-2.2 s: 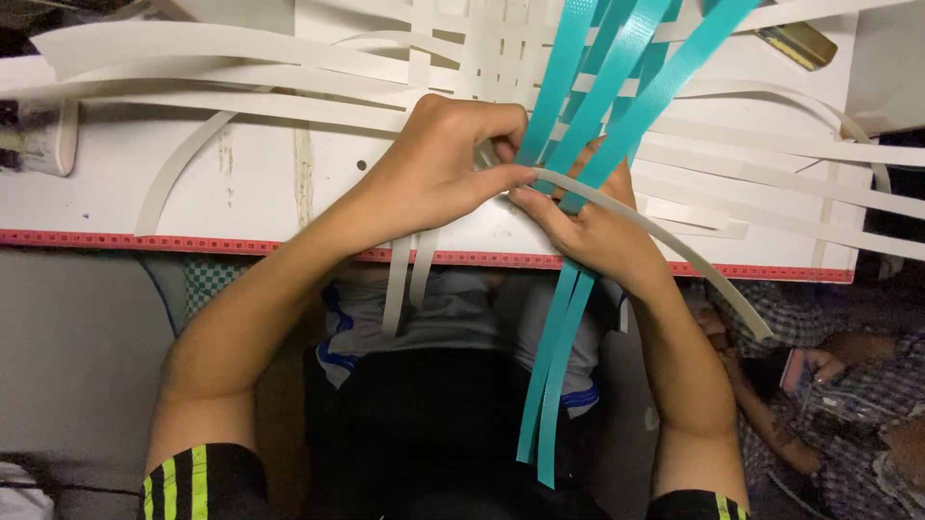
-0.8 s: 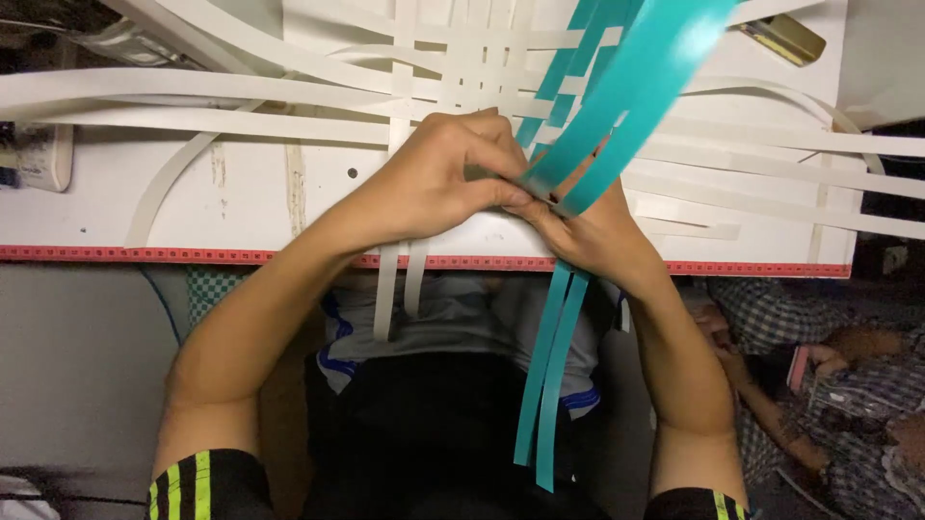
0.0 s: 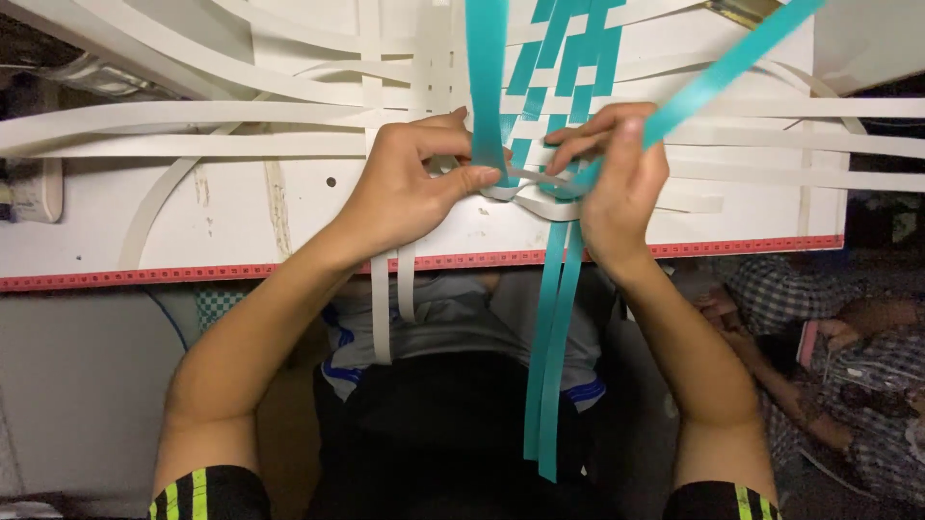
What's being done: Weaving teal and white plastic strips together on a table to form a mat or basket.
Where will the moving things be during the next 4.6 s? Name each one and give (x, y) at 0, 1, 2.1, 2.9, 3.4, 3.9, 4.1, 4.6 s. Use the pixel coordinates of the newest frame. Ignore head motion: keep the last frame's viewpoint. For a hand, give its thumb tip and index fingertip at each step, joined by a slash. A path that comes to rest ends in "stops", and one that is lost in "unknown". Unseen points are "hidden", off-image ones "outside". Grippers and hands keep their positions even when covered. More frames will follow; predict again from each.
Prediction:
left hand: (500, 170)/(507, 167) (497, 180)/(501, 178) (508, 172)/(511, 173) (536, 180)/(541, 178) (522, 171)/(532, 174) (531, 179)/(543, 180) (525, 176)/(541, 184) (533, 182)/(511, 197)
right hand: (643, 128)/(592, 129) (559, 185)/(542, 192) (521, 173)/(530, 201) (538, 190)/(541, 195) (577, 203)/(563, 194) (662, 375)/(575, 221) (867, 380)/(628, 229) (550, 220)/(553, 219)

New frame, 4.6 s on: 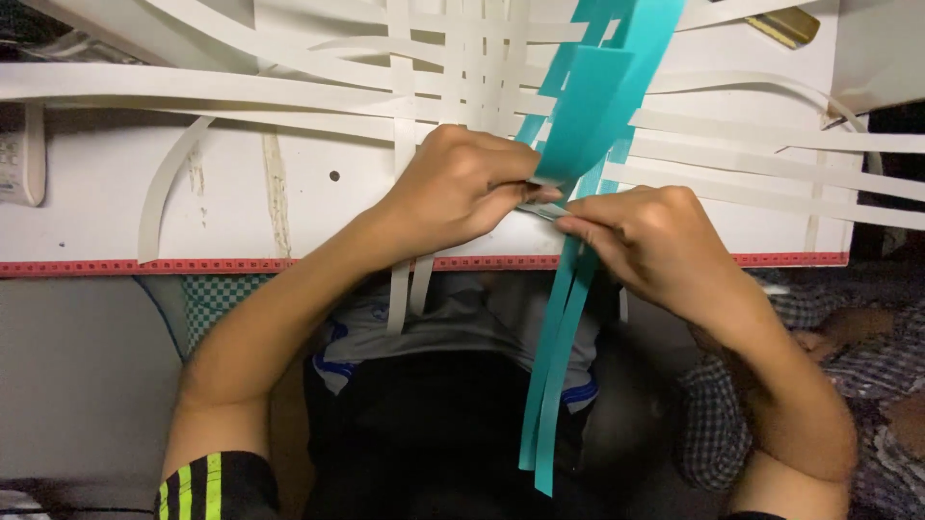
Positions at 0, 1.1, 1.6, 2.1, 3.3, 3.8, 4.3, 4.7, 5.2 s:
left hand: (551, 188)/(526, 203) (538, 211)/(500, 185) (552, 210)/(500, 202) (544, 207)/(514, 207) (554, 216)/(487, 190) (542, 255)/(476, 201) (522, 213)/(501, 216) (516, 202)/(483, 208) (501, 205)/(515, 228)
right hand: (564, 227)/(566, 226) (574, 216)/(572, 232) (566, 245)/(574, 255) (561, 253)/(571, 256) (539, 234)/(548, 246) (536, 239)/(547, 255) (539, 255)/(542, 254) (545, 254)/(543, 250) (496, 255)/(499, 150)

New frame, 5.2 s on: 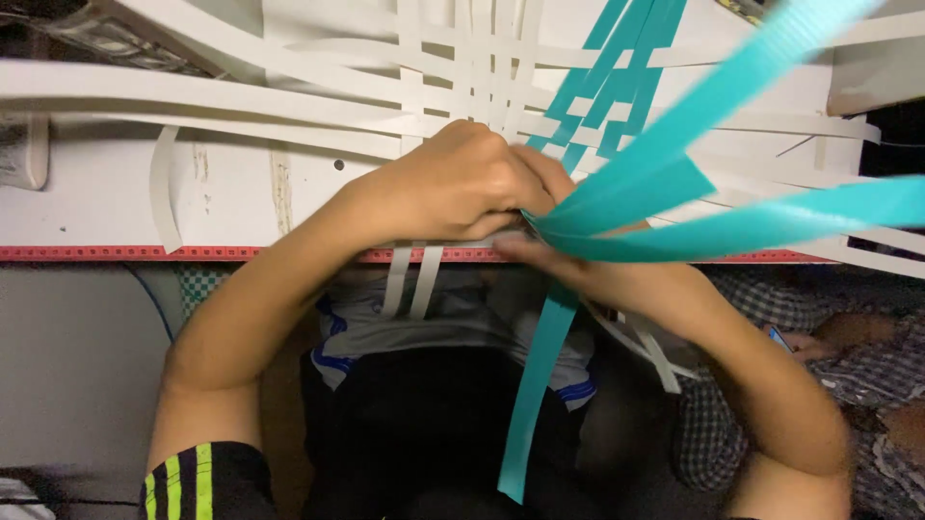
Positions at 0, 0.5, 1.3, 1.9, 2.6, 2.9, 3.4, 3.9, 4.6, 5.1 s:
woven teal and white plastic strip mat: (532, 98) (531, 97) (521, 101) (550, 56) (415, 10) (378, 23) (362, 38) (367, 39) (370, 40) (366, 33)
left hand: (506, 196)/(519, 219) (520, 192)/(537, 224) (427, 191)/(403, 98) (503, 69)/(518, 88) (373, 27)/outside (283, 79)/(343, 116) (237, 156)/(264, 159) (311, 140)/(296, 167) (340, 89)/(364, 82) (360, 116)/(375, 134)
right hand: (501, 244)/(505, 141) (526, 205)/(530, 210) (501, 205)/(484, 195) (484, 199)/(482, 170) (346, 152)/(345, 141) (316, 141)/(264, 55) (340, 157)/(356, 138) (344, 169)/(394, 167) (328, 167)/(366, 178) (325, 165)/(345, 163)

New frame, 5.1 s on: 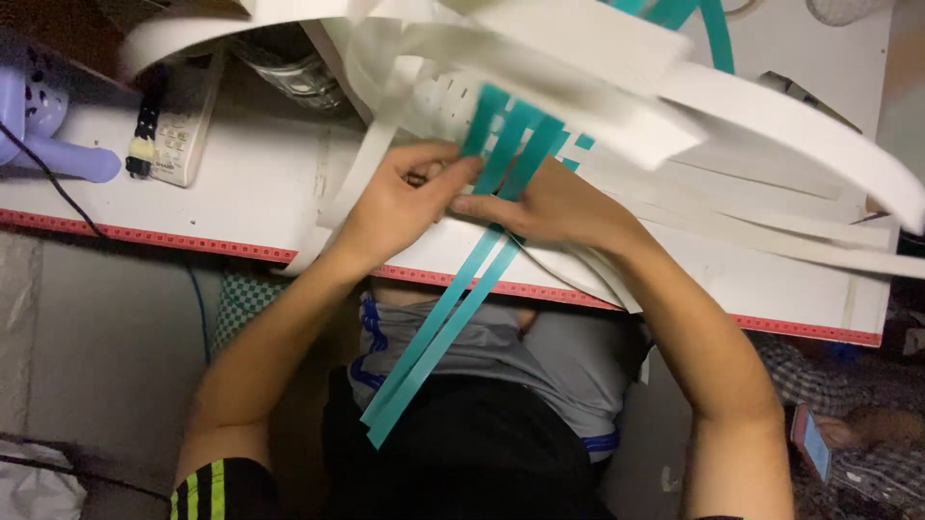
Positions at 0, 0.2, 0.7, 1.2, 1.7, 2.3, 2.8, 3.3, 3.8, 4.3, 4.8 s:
woven teal and white plastic strip mat: (494, 101) (496, 88) (495, 83) (504, 77) (500, 83) (504, 87) (504, 90) (506, 86) (506, 90) (509, 94) (509, 84)
left hand: (471, 163)/(479, 179) (449, 171)/(455, 182) (436, 163)/(436, 176) (438, 151)/(429, 168) (428, 143)/(419, 162) (429, 132)/(425, 151) (483, 143)/(481, 155) (493, 151)/(492, 158) (499, 156)/(500, 156) (488, 181)/(492, 170) (429, 88)/(415, 50)
right hand: (446, 200)/(455, 199) (451, 192)/(446, 147) (471, 176)/(466, 139) (489, 158)/(484, 128) (477, 155)/(547, 164) (514, 144)/(501, 168) (526, 183)/(546, 200) (483, 195)/(493, 194) (477, 203)/(514, 197) (474, 214)/(496, 209) (504, 198)/(509, 203)

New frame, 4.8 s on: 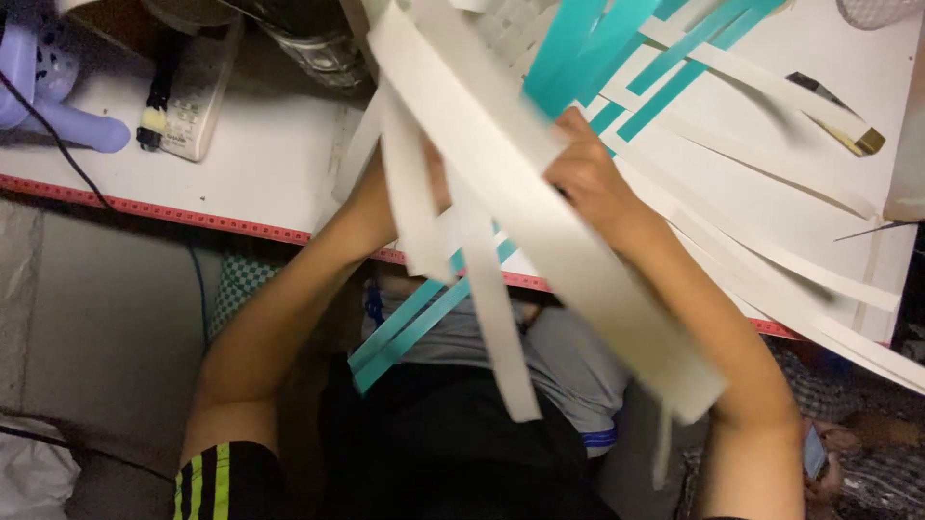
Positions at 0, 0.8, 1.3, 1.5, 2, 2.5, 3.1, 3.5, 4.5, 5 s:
woven teal and white plastic strip mat: (532, 72) (519, 92) (534, 102) (541, 98) (523, 146) (526, 162) (531, 167) (525, 167) (535, 166) (573, 139)
left hand: (451, 71)/(439, 32) (496, 148)/(509, 150) (483, 134)/(498, 152) (455, 107)/(497, 145) (480, 161)/(446, 94) (490, 153)/(472, 123) (509, 146)/(481, 127) (498, 145)/(486, 120) (501, 148)/(497, 122) (520, 139)/(522, 113)
right hand: (520, 189)/(524, 194) (553, 207)/(565, 224) (594, 135)/(568, 127) (630, 27)/(611, 6) outside/(551, 39) (544, 34)/(555, 44) (600, 31)/(586, 58) unknown

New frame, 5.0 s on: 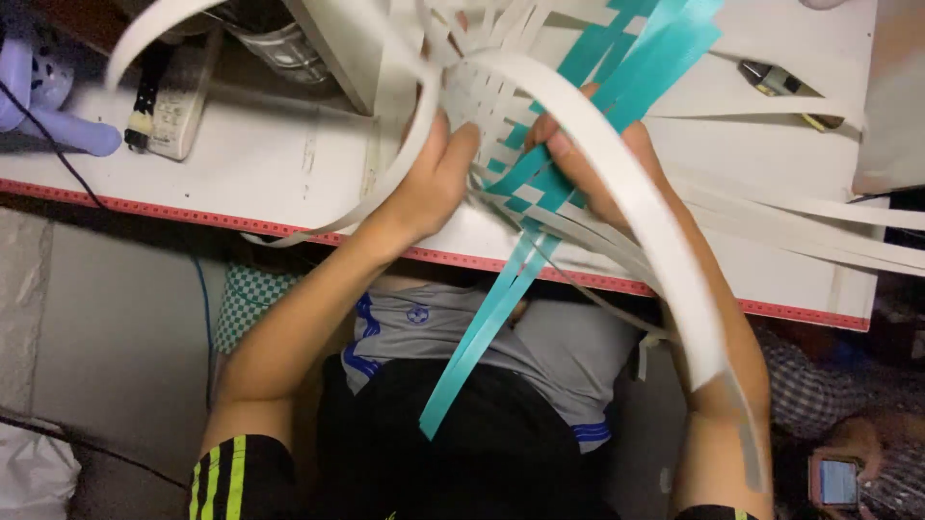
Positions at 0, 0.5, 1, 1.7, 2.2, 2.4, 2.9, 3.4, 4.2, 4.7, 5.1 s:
woven teal and white plastic strip mat: (520, 116) (567, 100) (572, 92) (572, 72) (578, 74) (584, 74) (579, 73) (619, 58) (641, 46) (639, 47) (650, 58)
left hand: (473, 120)/(474, 95) (543, 140)/(510, 12) (523, 183)/(536, 112) (508, 166)/(508, 146) (529, 157)/(525, 150) (528, 150)/(520, 148) (528, 126)/(515, 134) (605, 49)/(606, 58) (576, 81)/(600, 52) (578, 101)/(603, 37) (563, 111)/(586, 68)
right hand: (552, 143)/(537, 140) (570, 111)/(545, 123) (578, 106)/(564, 116) (543, 198)/(536, 152) (540, 181)/(549, 138) (533, 195)/(536, 155) (562, 189)/(549, 177) (631, 120)/(598, 111) (648, 97)/(648, 109) (643, 94)/(640, 108) (605, 99)/(577, 77)

